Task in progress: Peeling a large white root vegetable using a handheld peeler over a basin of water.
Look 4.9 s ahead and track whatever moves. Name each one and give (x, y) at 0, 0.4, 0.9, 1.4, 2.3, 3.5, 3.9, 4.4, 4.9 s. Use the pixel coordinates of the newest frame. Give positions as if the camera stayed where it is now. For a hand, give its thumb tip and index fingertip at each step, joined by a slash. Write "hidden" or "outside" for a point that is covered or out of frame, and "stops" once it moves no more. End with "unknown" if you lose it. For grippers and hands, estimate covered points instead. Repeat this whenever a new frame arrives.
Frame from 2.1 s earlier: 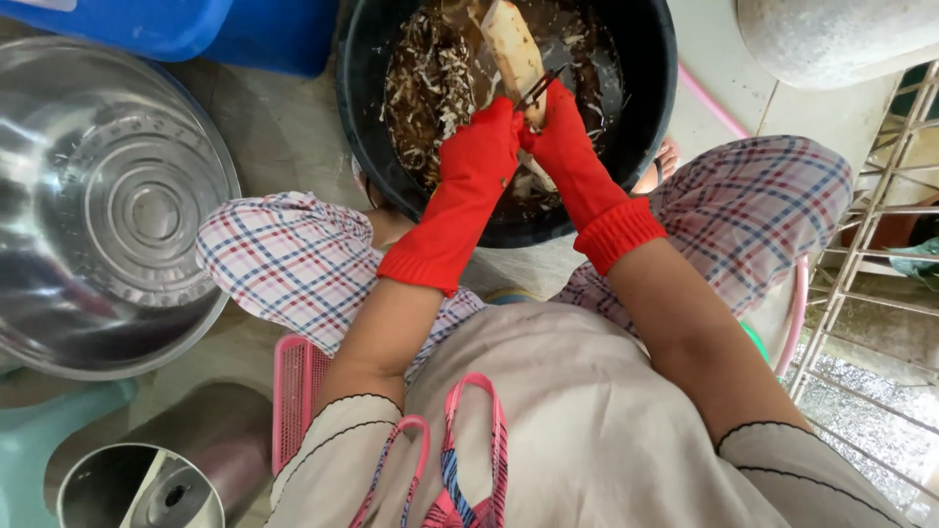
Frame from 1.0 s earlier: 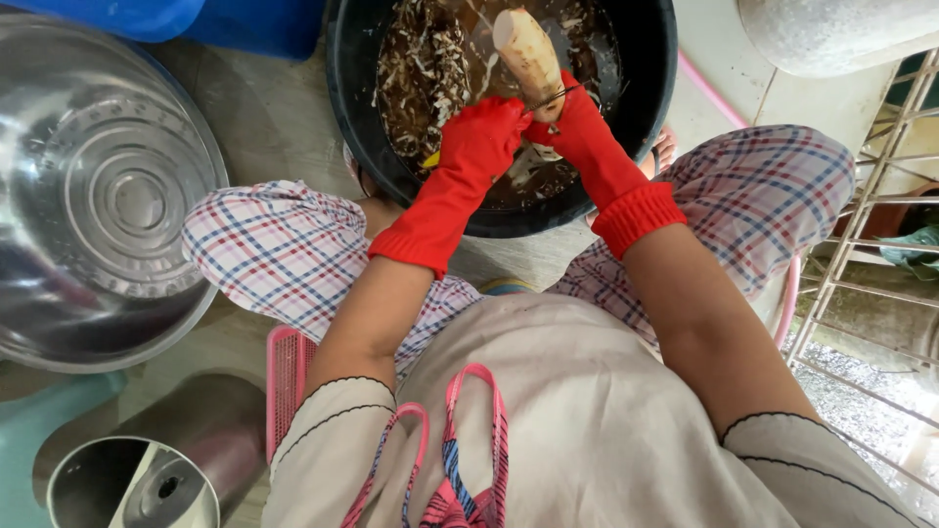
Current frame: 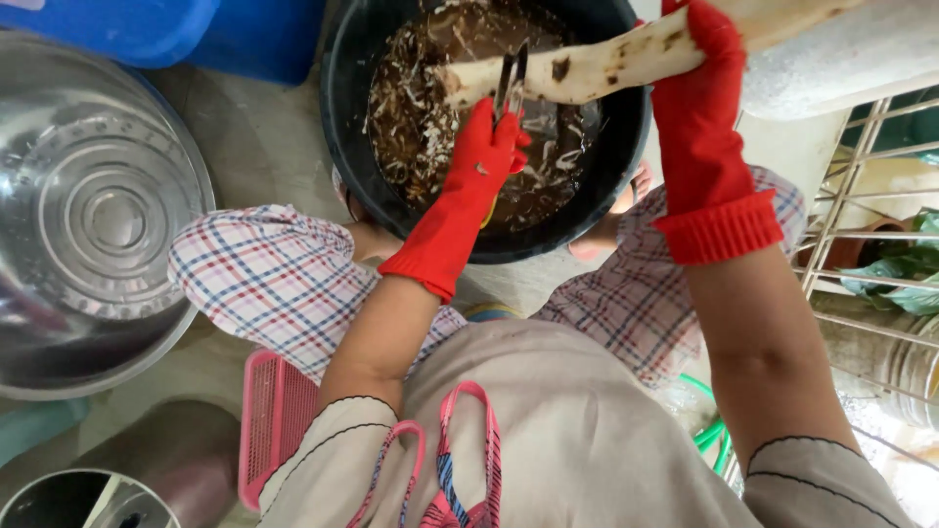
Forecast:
large white root vegetable: (653, 51) (741, 4) (756, 10) (747, 10) outside (713, 10) (726, 8) (735, 9) (763, 1)
yellow-handled metal peeler: (508, 100) (559, 38) (574, 47) (566, 49) (588, 39) (560, 22) (554, 62) (561, 54) (566, 44)
left hand: (508, 119)/(513, 125) (562, 54)/(563, 61) (579, 65)/(583, 76) (575, 64)/(568, 58) (566, 83)/(565, 40) (551, 42)/(543, 30) (538, 105)/(538, 71) (538, 96)/(542, 61) (547, 108)/(545, 50)
right hand: (695, 20)/(690, 1) outside outside outside outside outside outside outside outside

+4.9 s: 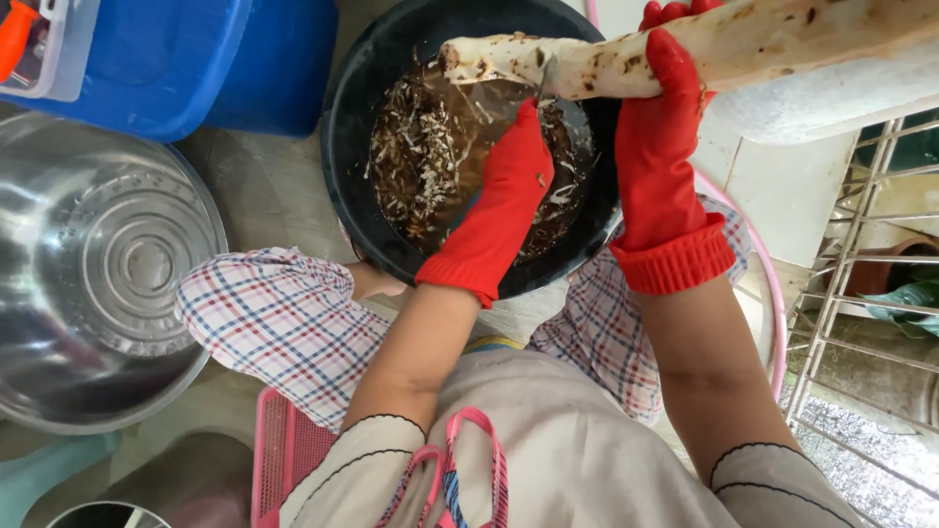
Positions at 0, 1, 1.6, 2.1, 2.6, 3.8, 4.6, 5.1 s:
large white root vegetable: (698, 50) (646, 79) (575, 74) (608, 62) (642, 74) (659, 84) stops
yellow-handled metal peeler: (543, 88) (423, 168) (445, 199) (459, 179) (426, 149) (434, 107) (443, 106) (446, 104)
left hand: (528, 148)/(525, 94) (435, 142)/(472, 148) (476, 180)/(473, 147) (498, 183)/(472, 120) (415, 114)/(457, 130) (490, 147)/(405, 50) (482, 130)/(428, 60) (475, 119)/(428, 66)
right hand: (664, 42)/(707, 1) (705, 52)/outside (615, 46)/(614, 10) (681, 29)/(668, 7) (721, 30)/(716, 10) (738, 36)/(727, 10) (741, 36)/(721, 25) (734, 43)/(711, 26)

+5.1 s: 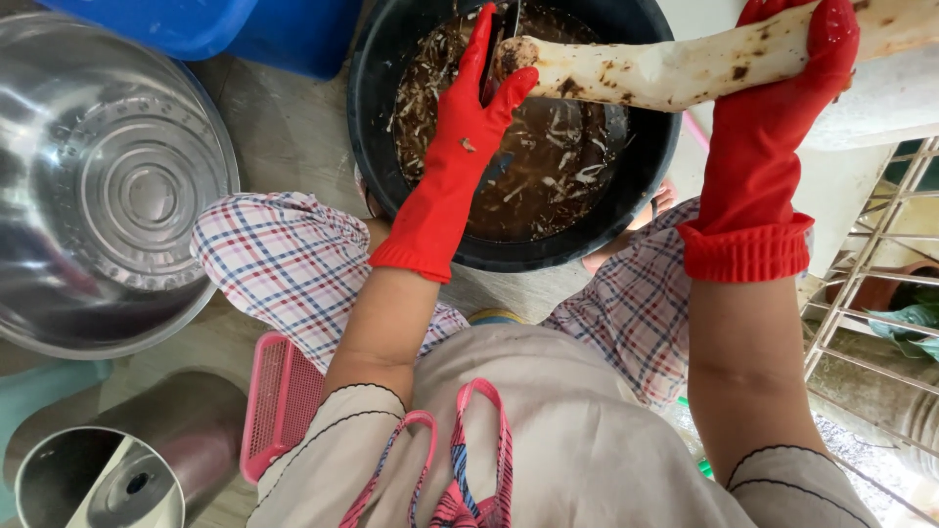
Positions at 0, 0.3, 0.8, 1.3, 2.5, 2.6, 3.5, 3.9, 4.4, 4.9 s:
large white root vegetable: (734, 62) (732, 57) (731, 60) (720, 62) (712, 63) (713, 64) (686, 72) (710, 65) (711, 52) (724, 62)
yellow-handled metal peeler: (499, 56) (497, 56) (500, 57) (493, 83) (500, 65) (499, 67) (506, 110) (439, 77) (489, 43) (496, 46)
left hand: (528, 77)/(484, 11) (524, 61)/(481, 17) (523, 50)/(488, 10) (503, 60)/(485, 40) (531, 89)/(497, 8) (531, 92)/(499, 9) (532, 118)/(525, 71) (426, 82)/(432, 101) (515, 54)/(462, 25) (528, 73)/(465, 30)
right hand: (835, 21)/(808, 0) (823, 21)/(782, 20) (819, 23)/(790, 7) (778, 35)/outside (793, 32)/outside (784, 30)/outside (707, 28)/(739, 14) (795, 9)/(803, 12) (786, 10)/(807, 18) (774, 24)/(767, 30)

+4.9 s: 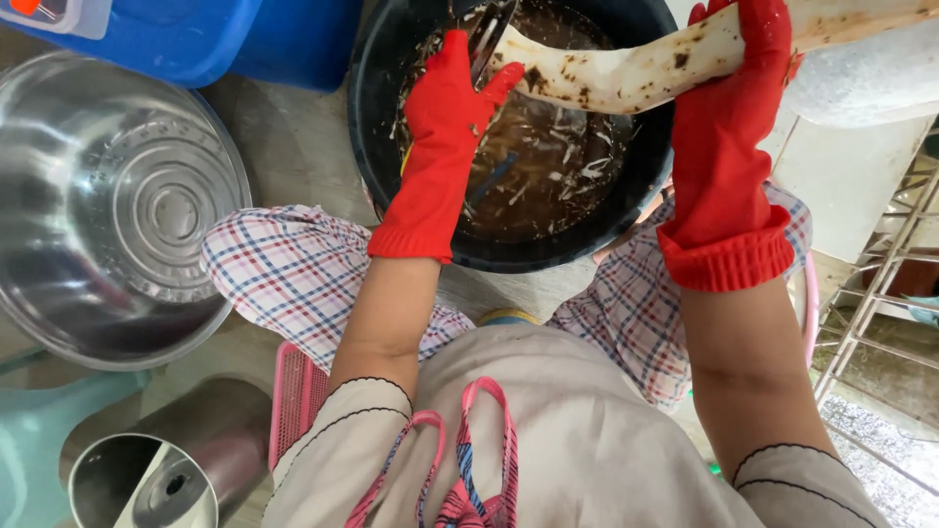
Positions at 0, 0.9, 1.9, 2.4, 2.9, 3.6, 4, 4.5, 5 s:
yellow-handled metal peeler: (484, 47) (495, 41) (485, 57) (530, 72) (536, 73) (535, 70) stops
left hand: (517, 71)/(454, 33) (496, 62)/(484, 73) (483, 95)/(474, 70) (507, 119)/(509, 73) (513, 133)/(517, 74) (511, 125)/(522, 63) (515, 122)/(512, 51) (513, 118)/(516, 59) (514, 127)/(516, 61)
right hand: (755, 5)/(752, 12) outside (764, 3)/outside (761, 5)/(744, 4) (772, 10)/(753, 10) (773, 19)/(761, 6) (739, 12)/(734, 2) (746, 15)/(757, 11) (753, 14)/(744, 1)

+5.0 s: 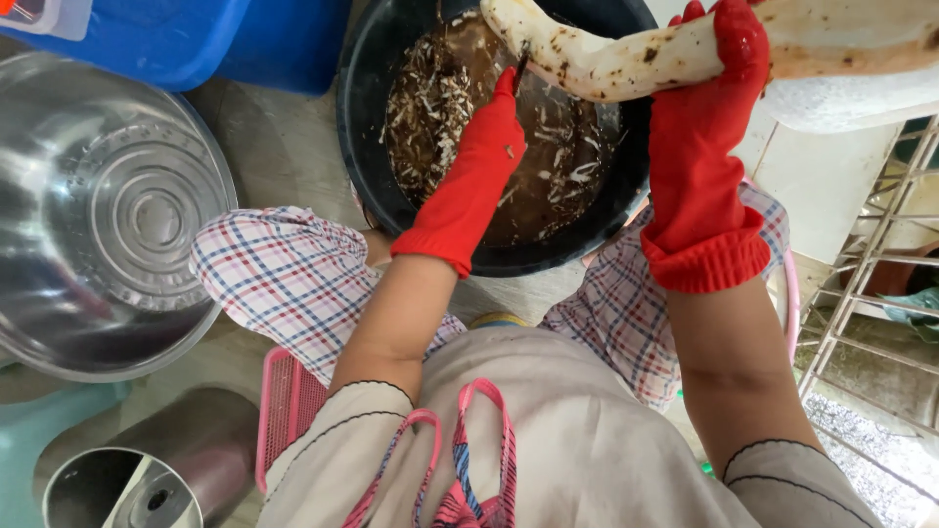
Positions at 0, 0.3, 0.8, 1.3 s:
yellow-handled metal peeler: (519, 70) (468, 57) (489, 85) (493, 42)
left hand: (503, 133)/(504, 67) (478, 112)/(463, 51) (491, 114)/(471, 73) (503, 62)/(466, 25)

